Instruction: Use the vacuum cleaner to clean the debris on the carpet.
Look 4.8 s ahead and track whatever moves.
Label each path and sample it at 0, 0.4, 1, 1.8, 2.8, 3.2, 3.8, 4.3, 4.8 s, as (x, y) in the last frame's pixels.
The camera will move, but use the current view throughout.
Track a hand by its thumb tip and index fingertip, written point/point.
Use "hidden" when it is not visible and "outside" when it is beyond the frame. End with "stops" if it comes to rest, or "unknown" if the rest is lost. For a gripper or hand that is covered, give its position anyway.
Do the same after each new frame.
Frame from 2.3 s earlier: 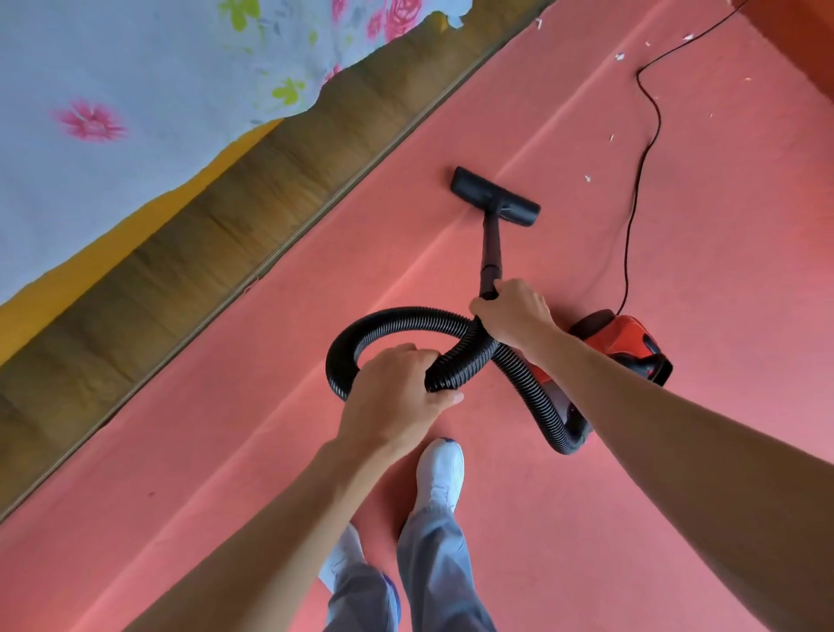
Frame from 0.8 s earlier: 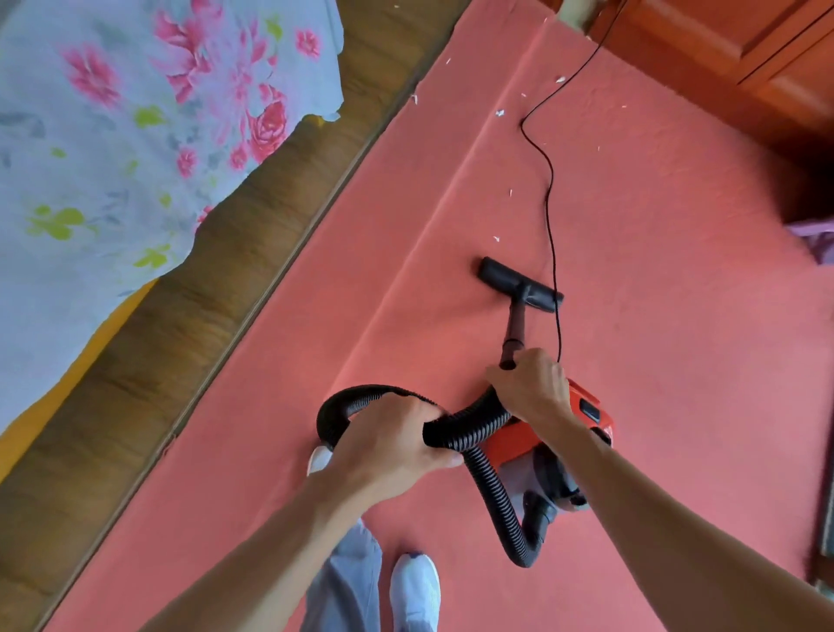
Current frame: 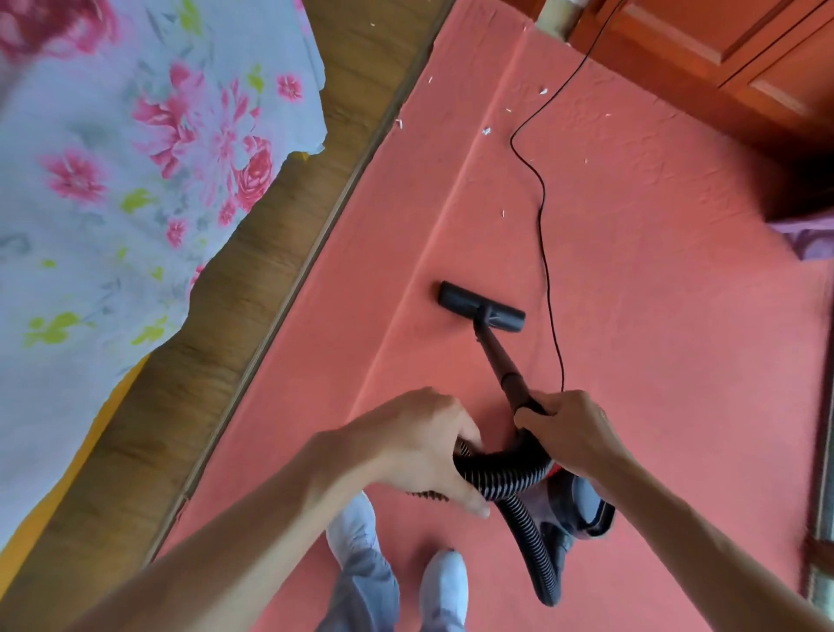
black vacuum hose with wand and nozzle: (516, 388) (527, 326) (562, 235) (552, 252) outside outside outside outside outside
left hand: (494, 509)/(484, 466) (498, 420)/(475, 407) (559, 303)/(534, 305) (493, 402)/(447, 327) outside outside outside (278, 18)/(281, 19) outside
right hand: (522, 415)/(527, 430) (520, 352)/(522, 355) (555, 261)/(562, 251) (528, 284)/(544, 296) outside outside outside (346, 36)/(356, 52) (376, 11)/(371, 25)

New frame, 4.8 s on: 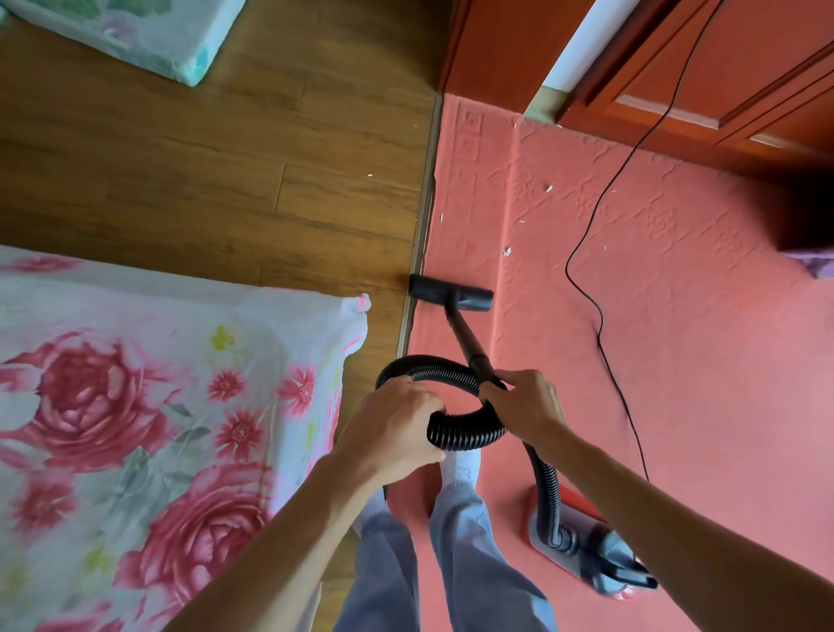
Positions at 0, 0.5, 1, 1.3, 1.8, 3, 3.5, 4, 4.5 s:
black vacuum hose with wand and nozzle: (480, 364) (490, 284) (511, 279) (515, 283) (545, 321) (583, 301) (597, 297) (595, 277) (630, 241)
left hand: (439, 436)/(431, 427) (468, 357)/(455, 352) (488, 356)/(476, 345) (496, 353)/(487, 337) (527, 395)/(504, 371) (568, 358)/(545, 344) (601, 359)/(564, 335) (587, 339)/(562, 319) (629, 289)/(605, 281)
right hand: (487, 391)/(481, 396) (483, 309)/(493, 312) (507, 300)/(511, 303) (511, 305)/(514, 307) (547, 350)/(541, 346) (568, 324)/(563, 330) (592, 325)/(579, 328) (584, 303)/(575, 304) (617, 267)/(607, 269)

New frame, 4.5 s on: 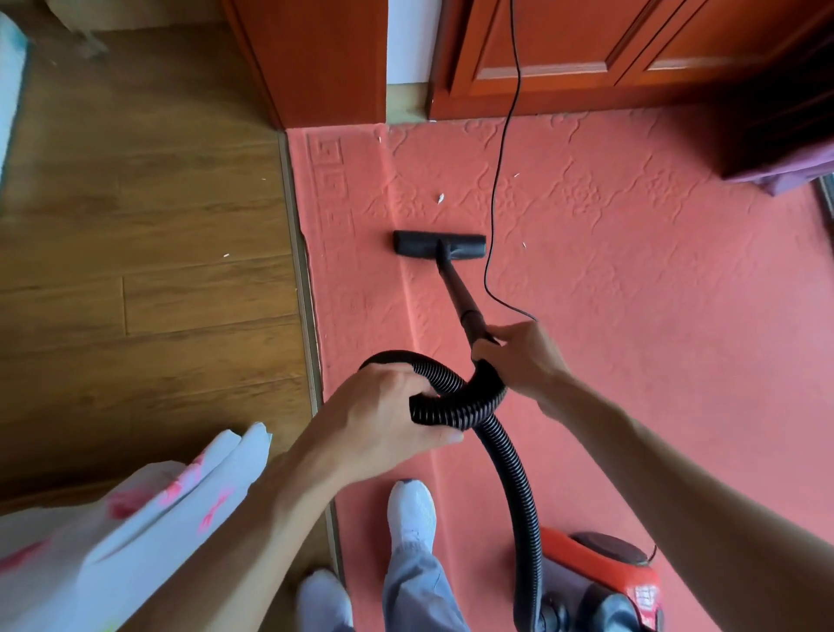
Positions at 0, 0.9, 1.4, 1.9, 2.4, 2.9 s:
black vacuum hose with wand and nozzle: (474, 326) (513, 262) (559, 265) (559, 271) (569, 204) (610, 208)
left hand: (465, 433)/(442, 411) (474, 335)/(465, 317) (531, 321)/(512, 302) (543, 344)/(524, 320) (560, 260)/(544, 266) (623, 262)/(576, 257)
right hand: (478, 352)/(470, 353) (517, 293)/(511, 285) (552, 297)/(546, 295) (558, 306)/(553, 311) (561, 224)/(563, 215) (600, 231)/(591, 224)

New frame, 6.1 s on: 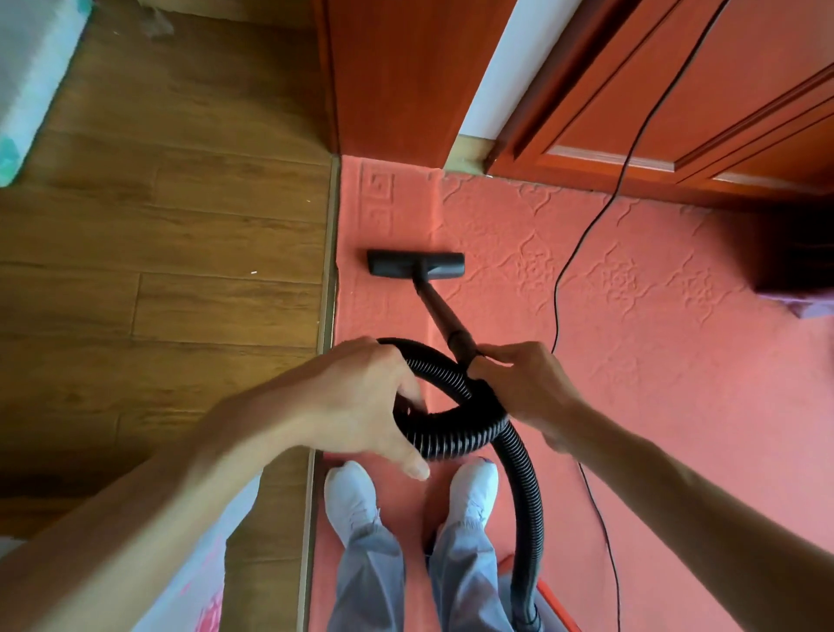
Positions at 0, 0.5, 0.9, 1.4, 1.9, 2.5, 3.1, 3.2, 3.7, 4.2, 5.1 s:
black vacuum hose with wand and nozzle: (464, 347) (539, 344) (591, 439) (555, 425) outside outside outside outside outside outside outside
right hand: (473, 365)/(460, 366) (546, 362)/(539, 375) (647, 471)/(649, 496) (570, 446)/(559, 459) outside outside outside outside outside outside outside

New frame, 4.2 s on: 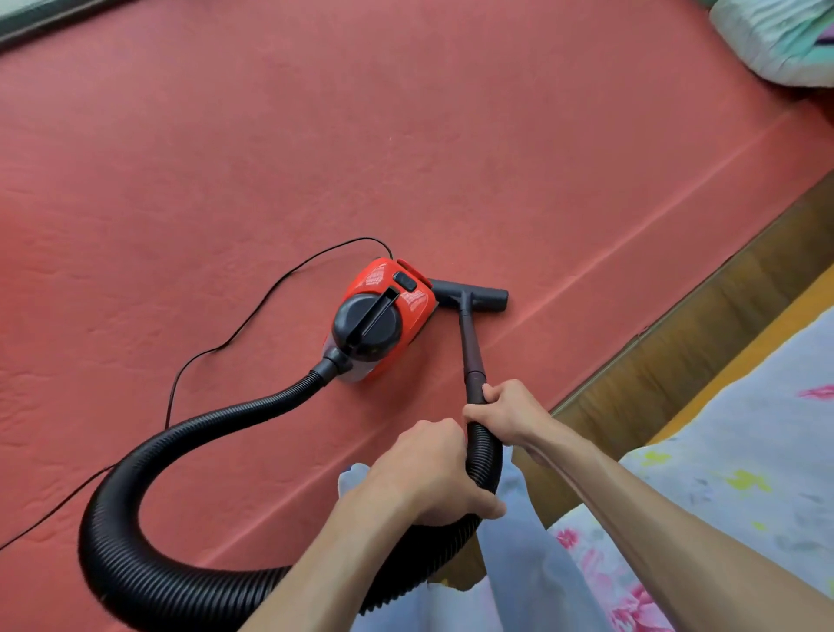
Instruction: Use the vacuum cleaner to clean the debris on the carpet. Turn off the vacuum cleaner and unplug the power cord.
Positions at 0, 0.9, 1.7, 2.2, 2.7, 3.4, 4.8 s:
black vacuum hose with wand and nozzle: (476, 391) (543, 355) (497, 354) (399, 416) (392, 409) (427, 406) (427, 406)
left hand: (500, 502)/(457, 482) (608, 445)/(572, 440) (464, 436)/(469, 401) (344, 481)/(351, 451) (354, 479)/(368, 434) (322, 393)/(332, 391) (403, 313)/(373, 299)
right hand: (463, 415)/(480, 411) (544, 376)/(556, 377) (486, 354)/(494, 361) (390, 416)/(398, 413) (392, 407)/(397, 411) (411, 311)/(419, 321) (424, 303)/(405, 286)

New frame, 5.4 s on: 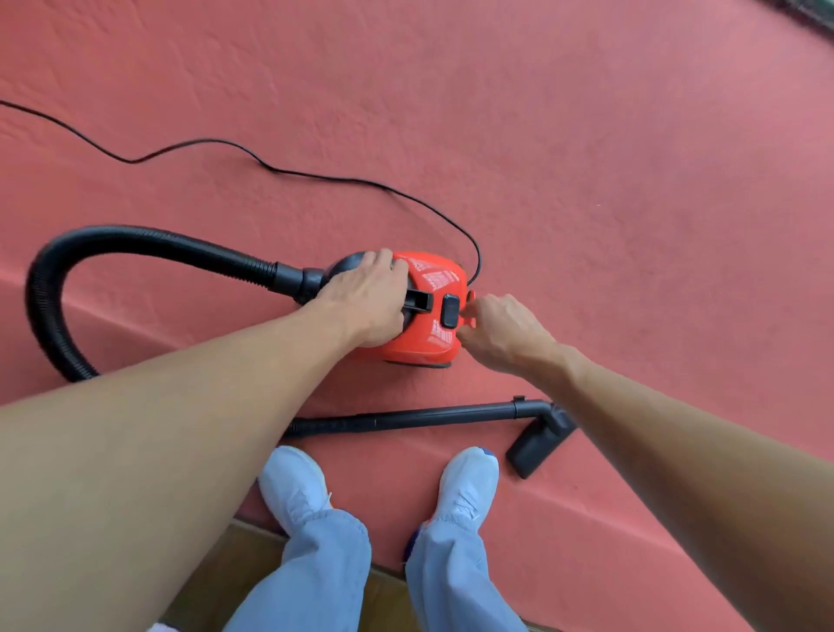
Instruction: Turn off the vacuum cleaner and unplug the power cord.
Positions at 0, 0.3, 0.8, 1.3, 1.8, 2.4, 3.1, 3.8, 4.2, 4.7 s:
left hand: (390, 301)/(395, 278) (376, 116)/(373, 135) unknown
right hand: (471, 323)/(471, 333) (537, 161)/(517, 179) unknown

